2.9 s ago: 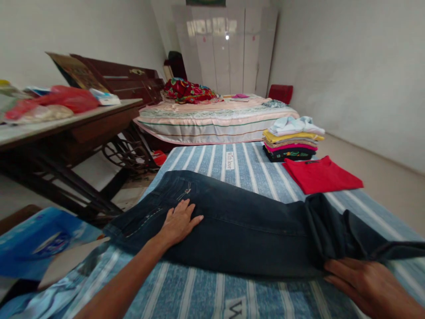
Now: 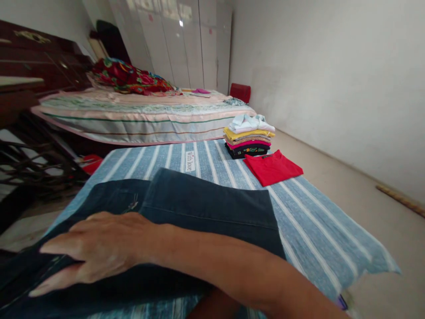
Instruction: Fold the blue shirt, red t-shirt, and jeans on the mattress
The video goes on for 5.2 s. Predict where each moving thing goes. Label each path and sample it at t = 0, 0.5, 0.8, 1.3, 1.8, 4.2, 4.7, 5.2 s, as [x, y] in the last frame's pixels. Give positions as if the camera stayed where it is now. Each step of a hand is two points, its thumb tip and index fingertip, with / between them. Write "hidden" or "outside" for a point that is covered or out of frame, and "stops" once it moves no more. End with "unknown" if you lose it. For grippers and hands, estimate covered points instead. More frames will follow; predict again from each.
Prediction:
dark blue jeans: [166, 217] [149, 248] [151, 248] [155, 249] [160, 249] [162, 247] [173, 249] [161, 243]
right hand: [35, 302]/[58, 265] [239, 194]/[242, 196] [247, 196]/[242, 196] [254, 195]/[251, 200] [248, 199]/[243, 202] [234, 209]/[246, 206] [232, 209]/[245, 210] [236, 211]/[236, 209]

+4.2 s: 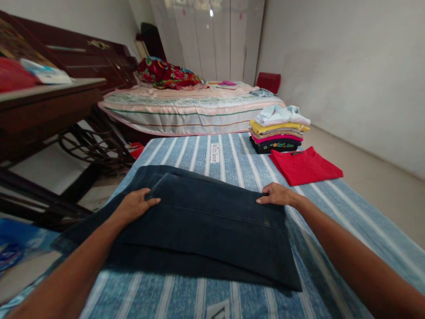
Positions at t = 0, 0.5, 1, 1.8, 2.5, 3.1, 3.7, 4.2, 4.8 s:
dark blue jeans: [189, 226] [198, 229] [188, 222] [182, 208] [183, 209] [180, 209] [175, 208] [175, 211] [174, 213]
left hand: [161, 198]/[153, 198] [145, 213]/[147, 207] [148, 199]/[148, 193] [149, 180]/[157, 178] [146, 168]/[140, 171] [143, 170]/[142, 169] [140, 169]/[140, 168] [142, 169]/[140, 169] [154, 171]/[156, 169]
right hand: [256, 202]/[269, 201] [255, 202]/[268, 205] [258, 205]/[258, 203] [194, 186]/[194, 189] [193, 193]/[187, 194] [185, 186]/[185, 184] [168, 178]/[175, 182] [163, 176]/[171, 178] [162, 178]/[169, 184]

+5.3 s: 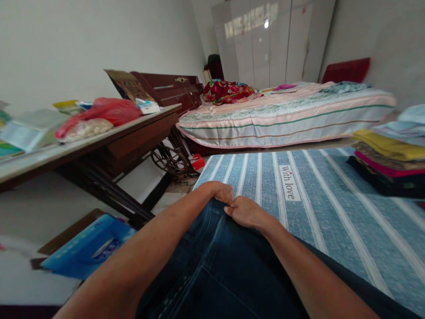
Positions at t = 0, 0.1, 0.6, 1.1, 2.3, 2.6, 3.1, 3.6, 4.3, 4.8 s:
left hand: [228, 209]/[229, 211] [227, 208]/[228, 212] [232, 205]/[229, 208] [231, 203]/[231, 206] [222, 207]/[223, 202] [223, 207]/[222, 202] [225, 203]/[221, 201] [225, 205]/[224, 201] [226, 203]/[222, 203] [231, 207]/[230, 202]
right hand: [227, 209]/[231, 215] [226, 210]/[230, 215] [231, 207]/[235, 211] [232, 208]/[236, 216] [231, 206]/[238, 211] [234, 203]/[240, 211] [236, 207]/[242, 208] [237, 208]/[244, 206] stops

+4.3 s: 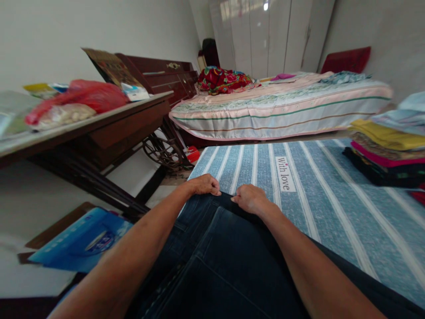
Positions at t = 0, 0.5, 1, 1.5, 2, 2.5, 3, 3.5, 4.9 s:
dark blue jeans: [238, 264] [239, 265] [245, 276] [251, 285] [271, 297] [274, 298] [282, 301] outside [284, 309]
left hand: [220, 195]/[215, 195] [224, 199]/[223, 194] [251, 233]/[235, 206] [255, 231]/[236, 204] [255, 227]/[238, 202] [255, 224]/[238, 201] [257, 225]/[239, 201] [270, 260]/[253, 233] [269, 286]/[254, 253]
right hand: [233, 199]/[238, 200] [234, 199]/[238, 201] [233, 199]/[238, 204] [235, 199]/[241, 199] [295, 224]/[305, 230] [313, 240]/[317, 232] [329, 248]/[334, 248] [316, 239]/[330, 245] [311, 234]/[325, 240]

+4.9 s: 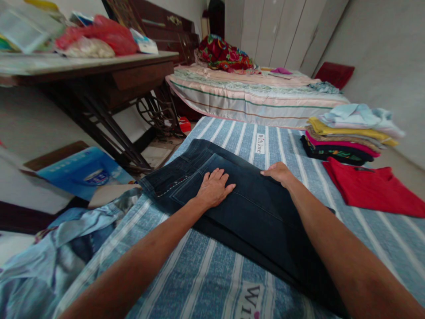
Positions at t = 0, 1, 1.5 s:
left hand: [234, 185]/[228, 177] [243, 189]/[235, 181] [252, 207]/[247, 189]

